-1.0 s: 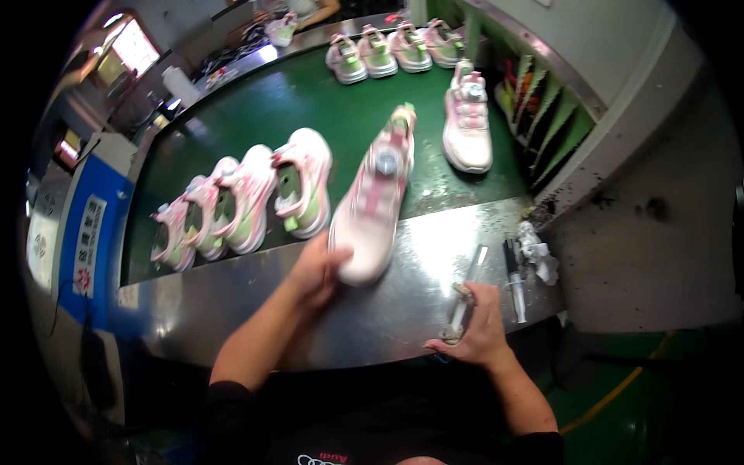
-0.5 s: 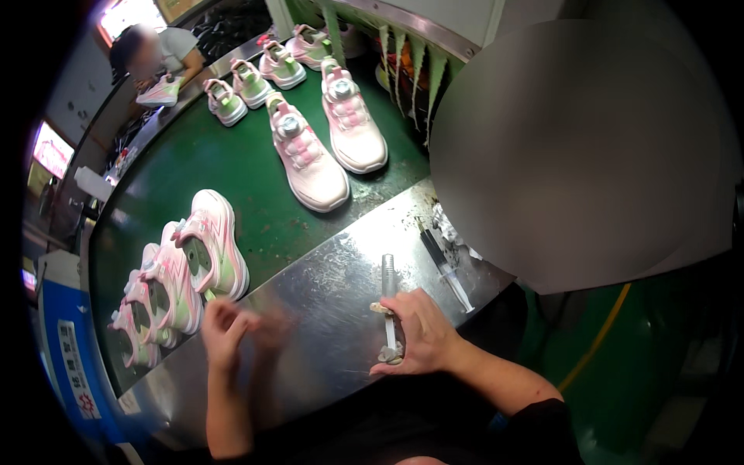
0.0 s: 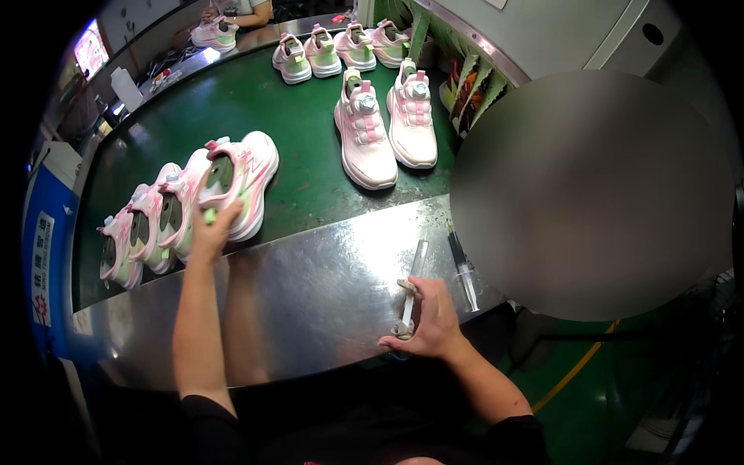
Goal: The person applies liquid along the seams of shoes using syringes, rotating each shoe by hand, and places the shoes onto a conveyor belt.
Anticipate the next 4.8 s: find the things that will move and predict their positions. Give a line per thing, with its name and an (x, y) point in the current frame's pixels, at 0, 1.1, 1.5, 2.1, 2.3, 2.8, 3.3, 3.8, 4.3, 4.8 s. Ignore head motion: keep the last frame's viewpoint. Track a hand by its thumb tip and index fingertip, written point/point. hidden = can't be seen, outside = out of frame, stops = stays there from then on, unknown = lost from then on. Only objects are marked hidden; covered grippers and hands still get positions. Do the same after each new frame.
pink and white sneaker: (238, 185) (292, 285) (263, 330) (253, 339) (250, 337) (244, 317) (256, 307) (257, 317) (243, 339) (259, 357)
clear syringe with padded grip: (412, 288) (436, 325) (363, 328) (311, 334) (315, 335) (346, 332) (368, 376) (381, 381) (350, 375) (342, 391)
left hand: (233, 204)/(212, 180) (261, 218)/(261, 209) (226, 312)/(216, 255) (241, 343)/(220, 274) (235, 337)/(219, 269) (209, 297)/(214, 242) (194, 262)/(219, 244) (185, 252)/(213, 239) (198, 365)/(189, 335) (228, 421)/(225, 382)
right hand: (381, 338)/(412, 279) (439, 394)/(440, 302) (540, 385)/(346, 304) (491, 395)/(284, 315) (482, 403)/(291, 315) (477, 396)/(340, 317) (465, 422)/(366, 367) (466, 420)/(379, 373) (415, 437)/(345, 368) (391, 463)/(333, 385)

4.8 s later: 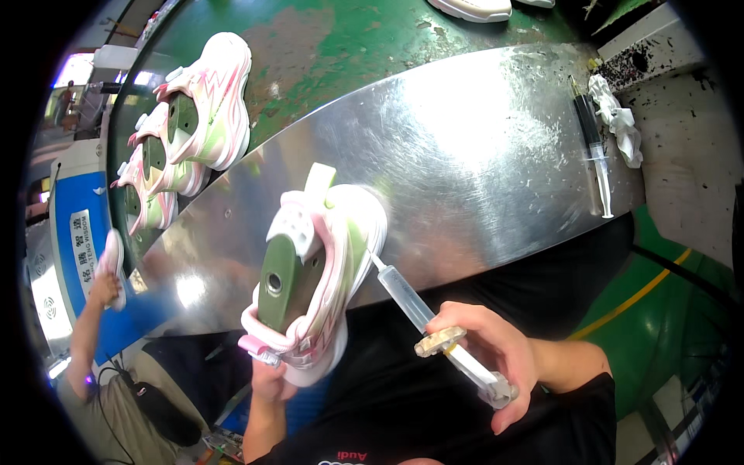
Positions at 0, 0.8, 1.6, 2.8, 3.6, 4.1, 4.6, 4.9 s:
pink and white sneaker: (316, 277) (354, 265) (381, 229) (302, 288) outside stops
pink and white sneaker: (209, 105) (209, 105) (209, 105) (209, 105) (217, 94) (242, 229) (316, 211) (309, 221)
clear syringe with padded grip: (437, 331) (539, 426) (536, 400) (523, 196) (518, 192) (511, 191) (556, 215) (563, 226)
left hand: (284, 366)/(280, 308) (416, 349)/(450, 300) (459, 293)/(501, 256) (308, 390)/(326, 305) (229, 141)/(198, 128) (270, 315)/(199, 249) (250, 138)/(258, 140) (260, 108)/(262, 101)
right hand: (490, 435)/(426, 326) outside/(533, 429) outside/(522, 423) (483, 285)/(519, 192) (478, 278)/(522, 183) (473, 276)/(511, 178) (527, 315)/(559, 183) (535, 329)/(569, 191)

